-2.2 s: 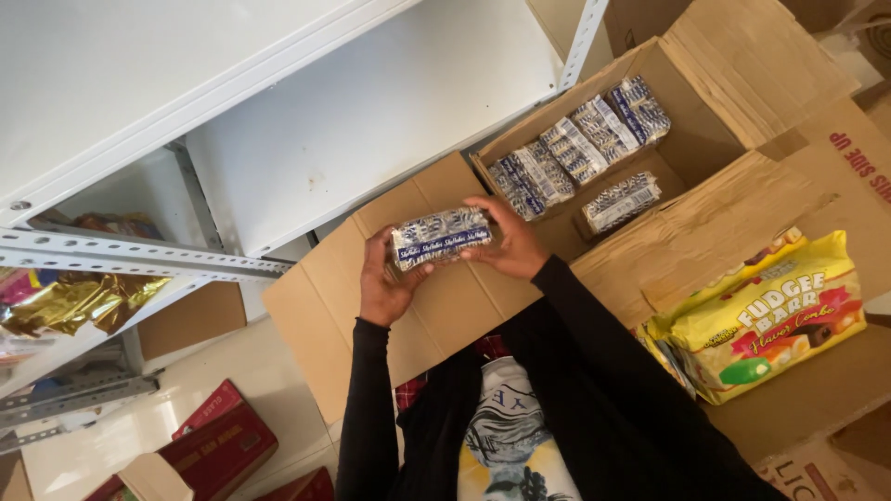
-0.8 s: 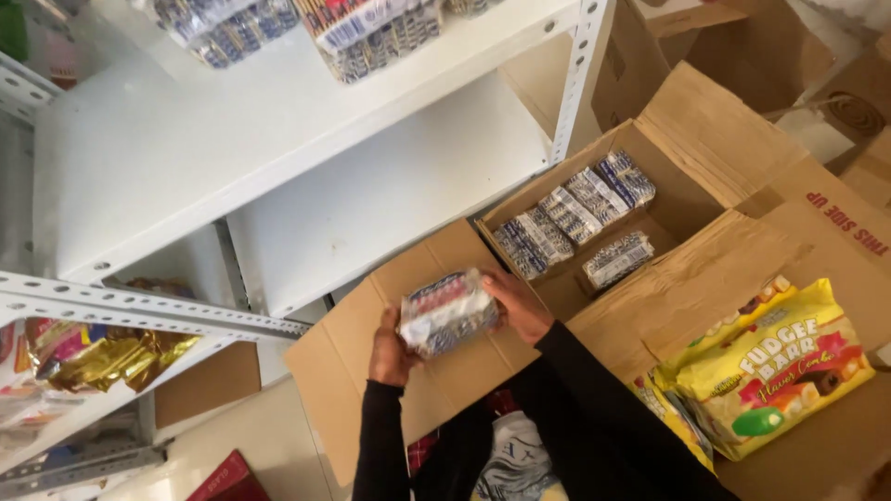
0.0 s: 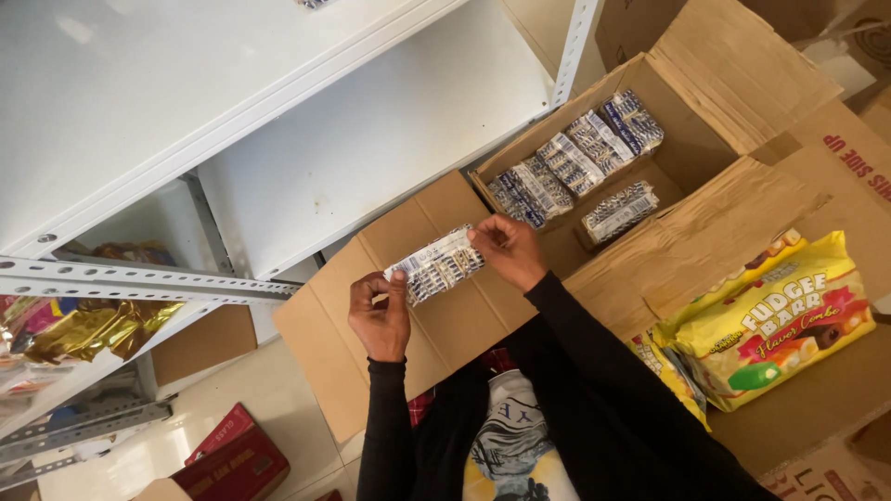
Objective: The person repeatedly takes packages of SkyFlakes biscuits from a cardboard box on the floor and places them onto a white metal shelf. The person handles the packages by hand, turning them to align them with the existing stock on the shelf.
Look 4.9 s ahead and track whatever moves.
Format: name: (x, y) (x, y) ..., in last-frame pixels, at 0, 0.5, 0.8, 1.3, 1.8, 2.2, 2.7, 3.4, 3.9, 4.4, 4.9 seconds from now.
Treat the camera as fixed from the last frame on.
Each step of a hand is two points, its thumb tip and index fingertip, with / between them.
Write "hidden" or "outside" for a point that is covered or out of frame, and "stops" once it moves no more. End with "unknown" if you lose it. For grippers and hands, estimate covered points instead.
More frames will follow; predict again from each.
SkyFlakes biscuit pack: (437, 266) (442, 269) (448, 274) (450, 279) (451, 279) (452, 278) (454, 275) (456, 276) (450, 278) (460, 262) (471, 294)
left hand: (398, 275)/(393, 289) (396, 282)/(396, 287) (411, 290)/(404, 305) (414, 304)/(406, 312) (410, 293)/(405, 287) (409, 289)/(407, 289) (412, 285)/(409, 287) (420, 280)/(413, 288) (428, 278)/(427, 266) (462, 285)/(442, 256) (409, 317)/(396, 302)
right hand: (472, 233)/(478, 238) (482, 230)/(485, 239) (485, 245)/(495, 254) (491, 263)/(500, 269) (488, 260)/(485, 239) (489, 251)/(483, 248) (480, 235)/(478, 235) (468, 240)/(463, 235) (464, 231)/(463, 237) (462, 221)/(458, 231) (503, 245)/(491, 235)

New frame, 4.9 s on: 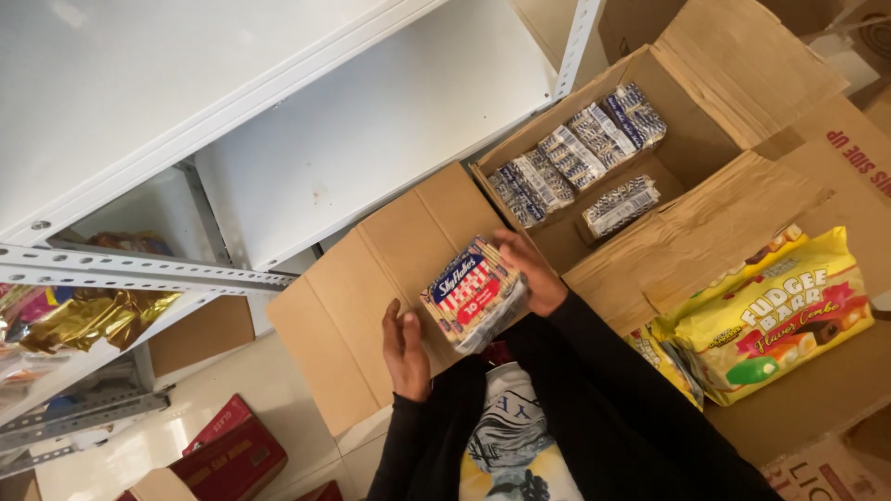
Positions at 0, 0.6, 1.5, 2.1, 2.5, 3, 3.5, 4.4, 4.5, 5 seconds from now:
SkyFlakes biscuit pack: (473, 294) (468, 310) (471, 314) (455, 299) (457, 298) (456, 303) (459, 294) (462, 292) (461, 294) (445, 272)
left hand: (410, 316)/(398, 301) (442, 312)/(430, 280) (437, 307)/(431, 282) (438, 331)/(412, 277) (444, 325)/(428, 292) (431, 317)/(430, 309) (441, 321)/(439, 310) (450, 306)/(439, 291) (458, 322)/(412, 271) (431, 291)/(412, 260)
right hand: (506, 246)/(493, 235) (494, 303)/(485, 241) (489, 302)/(482, 263) (482, 313)/(466, 262) (482, 314)/(473, 286) (489, 295)/(485, 288) (490, 310)/(482, 295) (485, 316)/(479, 276) (482, 321)/(476, 268) (469, 259)/(462, 233)

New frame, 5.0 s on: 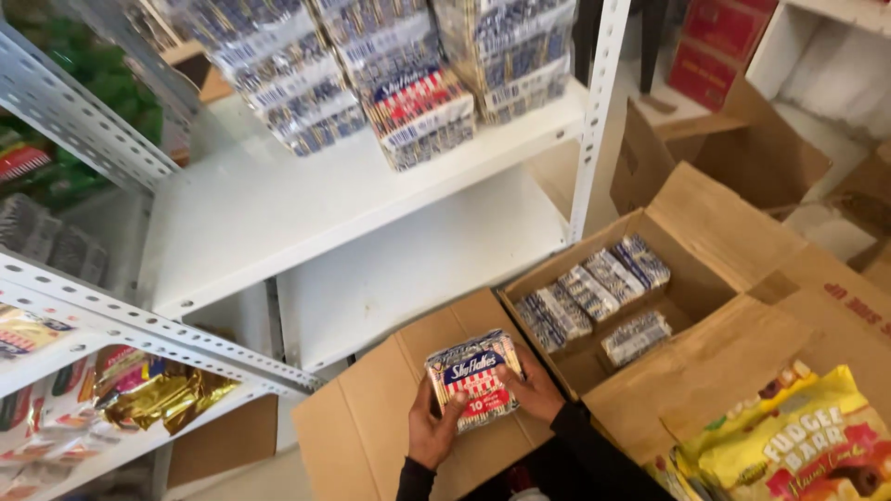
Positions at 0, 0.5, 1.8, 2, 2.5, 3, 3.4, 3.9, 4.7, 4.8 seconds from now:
SkyFlakes biscuit pack: (475, 379) (441, 308) (400, 78) (402, 77) (400, 78) (398, 85) stops
left hand: (461, 393)/(447, 365) (408, 344)/(383, 306) (369, 122)/(330, 81) (373, 123)/(333, 83) (376, 126)/(344, 95) (392, 154)/(342, 111) (392, 157)/(348, 116) (388, 182)/(344, 140) (477, 343)/(453, 306) (473, 349)/(451, 312)
right hand: (497, 368)/(491, 345) (483, 340)/(483, 283) (460, 97)/(468, 81) (462, 108)/(470, 87) (457, 127)/(464, 102) (448, 137)/(453, 102) (450, 147)/(455, 104) (529, 291)/(531, 274) (534, 380)/(547, 355) (545, 382)/(551, 357)

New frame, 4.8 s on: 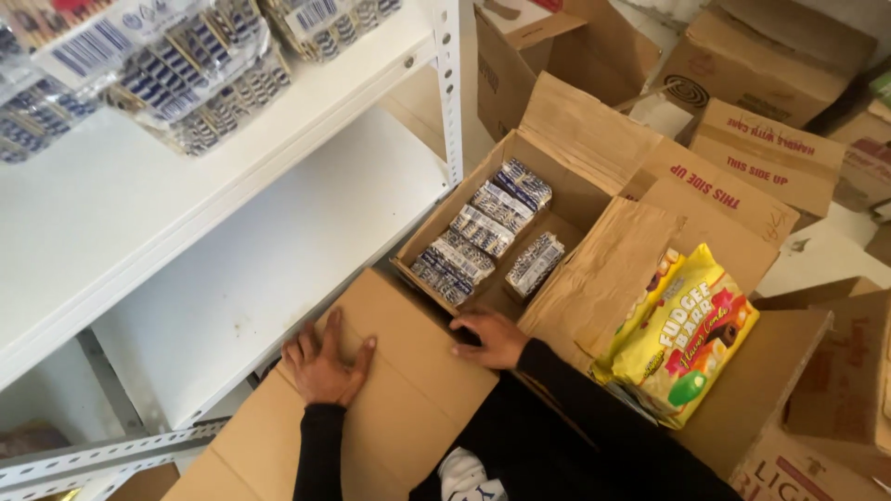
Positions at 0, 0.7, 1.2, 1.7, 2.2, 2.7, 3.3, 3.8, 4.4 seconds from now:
SkyFlakes biscuit pack: (535, 264) (515, 268) (508, 241) (386, 374) (346, 390) (376, 384) (358, 374) (348, 376) (349, 382)
left hand: (372, 341)/(336, 310) (371, 343)/(339, 313) (354, 364)/(309, 337) (403, 402)/(330, 361) (367, 409)/(317, 374) (361, 390)/(325, 360) (350, 408)/(323, 387) (317, 404)/(315, 407) (316, 400)/(320, 415)
right hand: (455, 347)/(455, 318) (512, 292)/(521, 248) (523, 262)/(525, 207) (438, 306)/(382, 325) (409, 383)/(390, 329) (395, 327)/(379, 343) (406, 346)/(391, 333) (401, 340)/(399, 329) (392, 333)/(397, 335)

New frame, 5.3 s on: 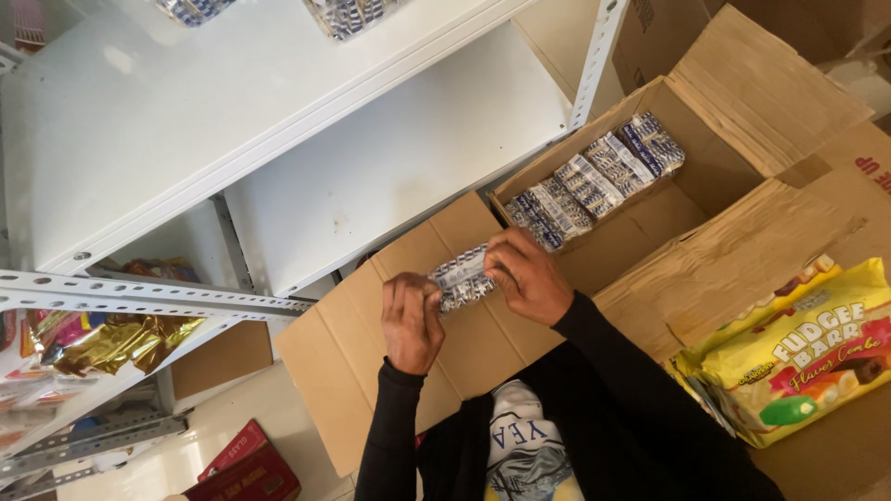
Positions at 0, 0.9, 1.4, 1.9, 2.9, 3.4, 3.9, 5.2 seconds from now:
SkyFlakes biscuit pack: (464, 278) (466, 311) (471, 303) (475, 305) (475, 302) (473, 299) (465, 300) (446, 248)
left hand: (434, 292)/(433, 292) (454, 344)/(422, 302) (456, 334)/(438, 300) (449, 324)/(442, 312) (437, 305)/(435, 308) (449, 300)/(414, 271) (445, 307)/(430, 282) (451, 301)/(366, 229)
right hand: (488, 272)/(493, 266) (498, 328)/(493, 272) (507, 314)/(497, 279) (514, 302)/(504, 296) (504, 300)/(510, 288) (498, 249)/(503, 255) (491, 300)/(472, 262) (486, 254)/(471, 191)

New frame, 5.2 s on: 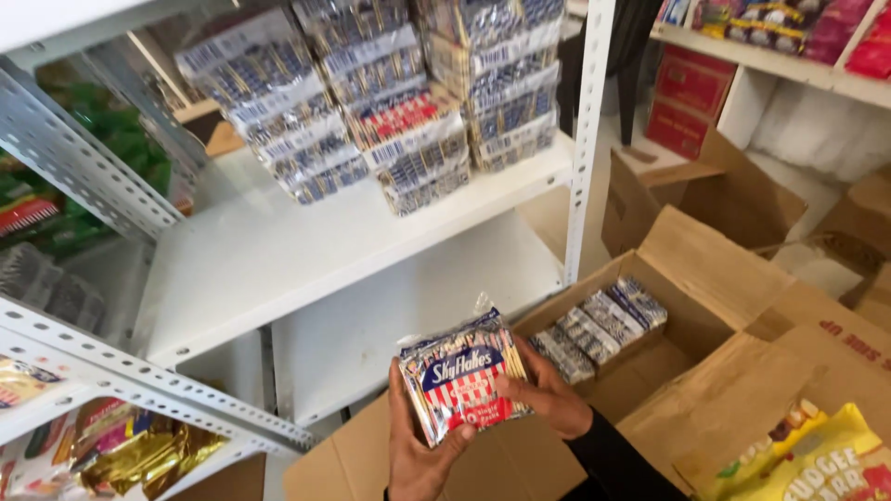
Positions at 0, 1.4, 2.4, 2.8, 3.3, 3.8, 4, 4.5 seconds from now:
SkyFlakes biscuit pack: (465, 377) (454, 347) (447, 352) (435, 280) (405, 157) (395, 92) (403, 106) (400, 99)
left hand: (468, 423)/(402, 359) (440, 402)/(381, 333) (426, 388)/(411, 343) (414, 353)/(362, 280) (397, 245)/(321, 192) (386, 166)/(328, 123) (390, 164)/(338, 123) (382, 145)/(340, 119)
right hand: (497, 383)/(486, 334) (487, 364)/(494, 289) (494, 353)/(486, 292) (487, 312)/(490, 240) (471, 184)/(478, 134) (448, 114)/(458, 71) (445, 107)/(462, 63) (452, 102)/(465, 103)

